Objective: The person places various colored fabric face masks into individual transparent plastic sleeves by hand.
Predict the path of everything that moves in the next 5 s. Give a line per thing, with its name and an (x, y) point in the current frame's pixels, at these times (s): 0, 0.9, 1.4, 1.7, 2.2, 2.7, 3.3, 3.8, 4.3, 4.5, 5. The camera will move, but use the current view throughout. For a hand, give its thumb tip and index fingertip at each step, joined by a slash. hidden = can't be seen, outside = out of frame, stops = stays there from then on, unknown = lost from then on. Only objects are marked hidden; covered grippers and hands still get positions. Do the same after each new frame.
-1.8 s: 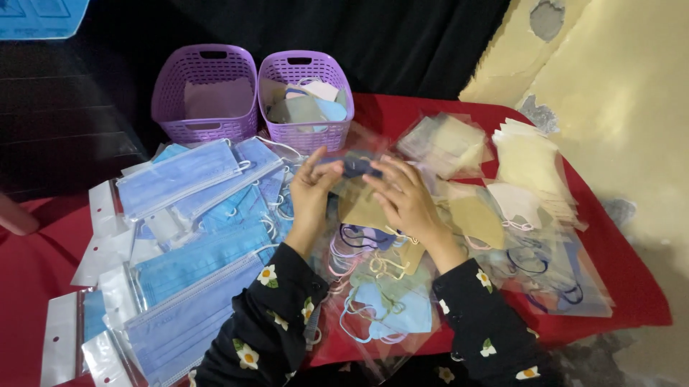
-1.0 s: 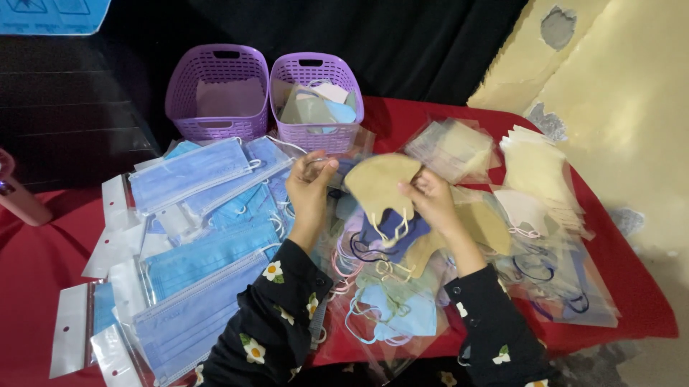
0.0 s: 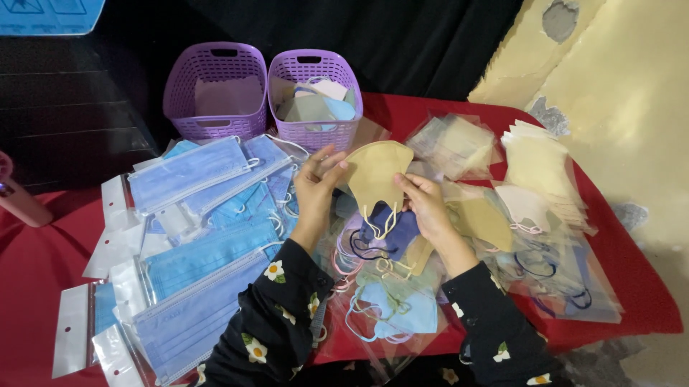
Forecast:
tan fabric mask: (378, 172) (374, 178) (367, 171) (369, 168) (377, 161) (381, 157) (384, 157) (379, 160) (386, 156) (388, 155) (367, 150)
clear plastic sleeve: (355, 145) (362, 149) (362, 147) (364, 145) (375, 136) (380, 134) (383, 134) (380, 141) (386, 145) (387, 145) (369, 142)
left hand: (346, 163)/(331, 143) (364, 176)/(353, 152) (354, 167)/(336, 140) (370, 175)/(355, 148) (380, 181)/(369, 172) (363, 175)/(362, 189) (377, 179)/(372, 183) (383, 179)/(376, 178) (404, 201)/(400, 191) (392, 188)/(387, 176) (375, 170)/(375, 174)
right hand: (397, 174)/(391, 180) (397, 173)/(396, 188) (383, 182)/(376, 178) (386, 179)/(379, 174) (393, 174)/(387, 173) (400, 172)/(398, 161) (394, 182)/(405, 155) (391, 179)/(389, 167) (417, 169)/(408, 184) (419, 166)/(408, 181) (407, 167)/(399, 153)

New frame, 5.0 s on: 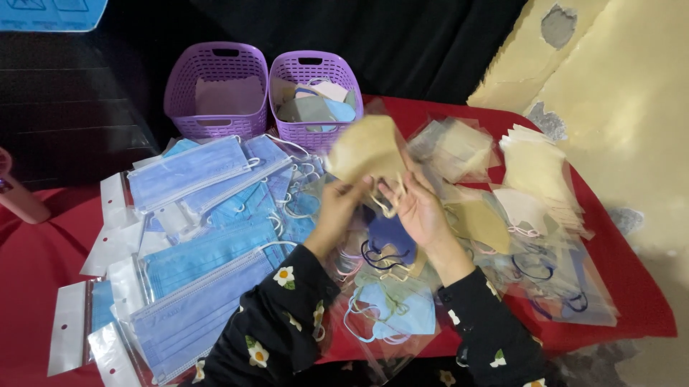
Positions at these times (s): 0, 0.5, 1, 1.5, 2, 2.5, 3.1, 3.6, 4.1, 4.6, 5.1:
tan fabric mask: (366, 151) (381, 169) stops
clear plastic sleeve: (368, 143) (372, 173) (372, 173) (372, 173) (372, 173) (372, 173) (372, 173) (372, 173) hidden hidden hidden
gray fabric mask: (307, 110) (307, 110) (309, 109) (310, 109) (312, 109) (310, 113) (316, 97) (321, 70) (385, 112) (386, 167) (411, 167)
clear plastic sleeve: hidden hidden hidden (435, 149) (433, 143) (432, 138) (443, 128) (442, 122) (398, 113) (374, 140) (352, 154)
left hand: (374, 171)/(374, 175) (340, 179)/(310, 139) (328, 104)/(328, 88) (307, 125)/(296, 115) (312, 126)/(296, 118) (294, 112)/(294, 108) (286, 86)/(289, 82) (297, 70)/(307, 65) (404, 149)/(383, 132) (372, 161)/(368, 159) (348, 142)/(344, 146)
right hand: (407, 168)/(399, 154) (439, 165)/(441, 154) (424, 177)/(434, 167) (425, 174)/(432, 171) (427, 173)/(443, 164) (426, 172)/(443, 161) (433, 169)/(452, 151) (430, 166)/(449, 144) (398, 179)/(404, 150) (397, 181)/(399, 157) (427, 162)/(431, 154)

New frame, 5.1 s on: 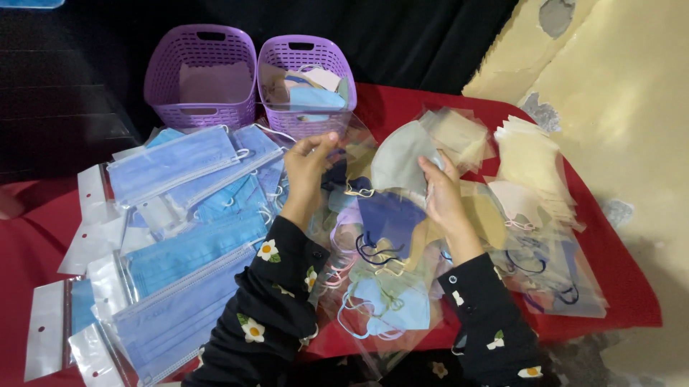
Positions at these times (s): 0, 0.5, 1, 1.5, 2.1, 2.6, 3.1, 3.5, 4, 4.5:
gray fabric mask: (404, 159) (379, 190) (386, 176) (395, 165) (396, 157) (398, 155) stops
clear plastic sleeve: (342, 145) (351, 142) (356, 145) (368, 144) (378, 150) (388, 145) (385, 129) (387, 132) (387, 129) (392, 128)
left hand: (338, 133)/(334, 137) (359, 144)/(354, 145) (358, 148)/(359, 153) (362, 157)/(366, 165) (363, 154)/(365, 162) (387, 162)/(374, 141) (377, 166)/(347, 121) (383, 163)/(350, 117) (387, 166)/(362, 118) (398, 175)/(373, 124)
right hand: (419, 154)/(424, 146) (389, 172)/(388, 170) (400, 163)/(400, 163) (410, 158)/(411, 161) (389, 166)/(401, 154) (395, 163)/(405, 152) (394, 162)/(400, 151) (403, 165)/(401, 162) (393, 165)/(400, 149) (399, 163)/(403, 154)

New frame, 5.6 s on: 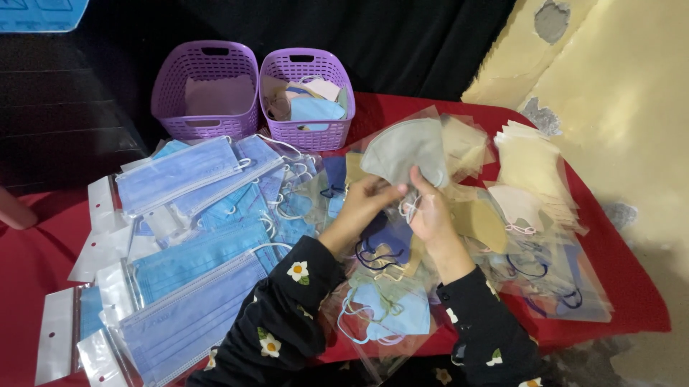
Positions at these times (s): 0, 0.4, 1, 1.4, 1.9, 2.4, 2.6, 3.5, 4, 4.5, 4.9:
gray fabric mask: (406, 153) (397, 156) (360, 163) stops
clear plastic sleeve: (404, 145) (398, 148) (362, 163) (362, 163) (362, 163) (362, 163) (362, 163) (362, 163) (362, 163) hidden hidden
light blue fabric mask: (317, 111) (317, 111) (317, 111) (317, 111) (325, 110) (322, 103) (326, 95) (382, 187) (392, 199) (370, 204) (383, 203)
clear plastic sleeve: hidden hidden hidden hidden hidden hidden (436, 146) (429, 145) (430, 130) (352, 150) (337, 152)
left hand: (398, 191)/(393, 181) (379, 161)/(385, 168) (353, 171)/(315, 129) (337, 156)/(330, 132) (314, 107)/(306, 101) (309, 117)/(304, 115) (305, 99)/(313, 98) (369, 192)/(371, 176) (372, 208)/(376, 191) (370, 168)/(364, 153) (345, 156)/(341, 155)
right hand: (415, 167)/(407, 177) (405, 163)/(399, 155) (443, 155)/(440, 150) (363, 200)/(365, 185) (366, 200)/(363, 184) (366, 199)/(361, 182) (364, 202)/(361, 184) (430, 169)/(436, 164) (434, 162)/(447, 147) (350, 203)/(363, 182) (390, 203)/(413, 195)

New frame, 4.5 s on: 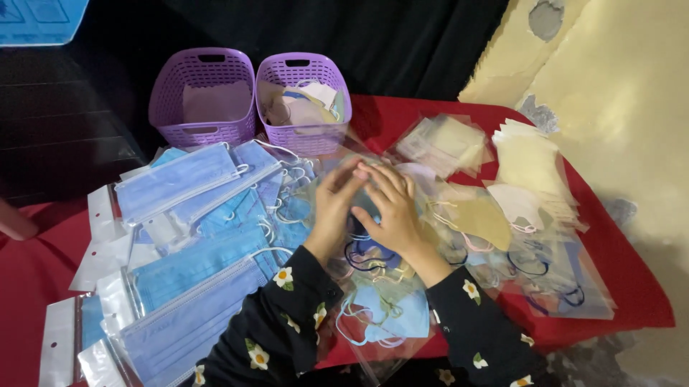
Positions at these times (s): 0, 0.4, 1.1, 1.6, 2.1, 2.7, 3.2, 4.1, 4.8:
light blue fabric mask: (367, 206) (382, 205) (381, 213) (389, 203) (396, 187) (376, 187) (382, 182) (376, 180) (372, 183)
clear plastic sleeve: (347, 154) (332, 156) (352, 172) (352, 171) (322, 152) (335, 172) (340, 167) (354, 156) (365, 159)
left hand: (367, 171)/(360, 157) (341, 159)/(338, 158) (359, 174)/(349, 160) (345, 168)/(328, 148) (333, 159)/(317, 147) (340, 161)/(334, 165) (341, 160)/(335, 162) (348, 171)/(314, 132) (368, 186)/(354, 142)
right hand: (348, 206)/(360, 185) (388, 205)/(412, 196) (381, 190)/(391, 156) (399, 183)/(409, 171) (409, 176)/(413, 171) (389, 176)/(394, 180) (399, 171)/(401, 177) (391, 171)/(390, 180) (386, 178)/(389, 185)

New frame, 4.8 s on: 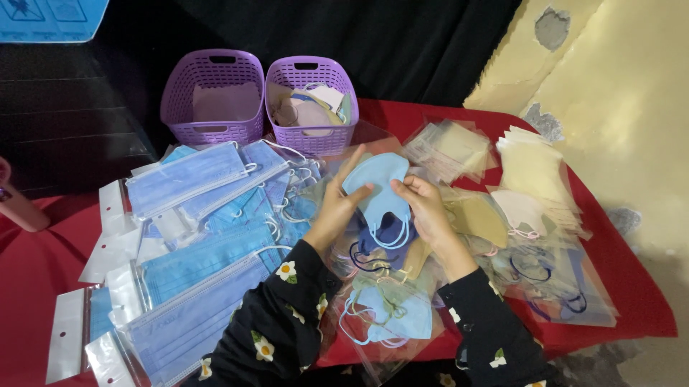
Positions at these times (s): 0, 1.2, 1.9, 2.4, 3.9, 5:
light blue fabric mask: (378, 185) (376, 171) (379, 169) (373, 164) (351, 185) (351, 185)
clear plastic sleeve: (371, 161) (376, 151) (379, 155) (374, 151) (356, 179) (356, 179)
pale pink fabric mask: (312, 115) (312, 115) (312, 115) (312, 115) (308, 106) (336, 66)
left hand: (374, 187)/(361, 144) (391, 190)/(381, 172) (397, 193)/(392, 179) (360, 167)/(365, 164) (340, 114)/(337, 114) (329, 88)/(333, 66)
right hand: (392, 180)/(394, 187) (389, 183)/(387, 168) (393, 180)/(391, 173) (390, 178)/(386, 165) (360, 217)/(355, 194) (435, 173)/(441, 169)

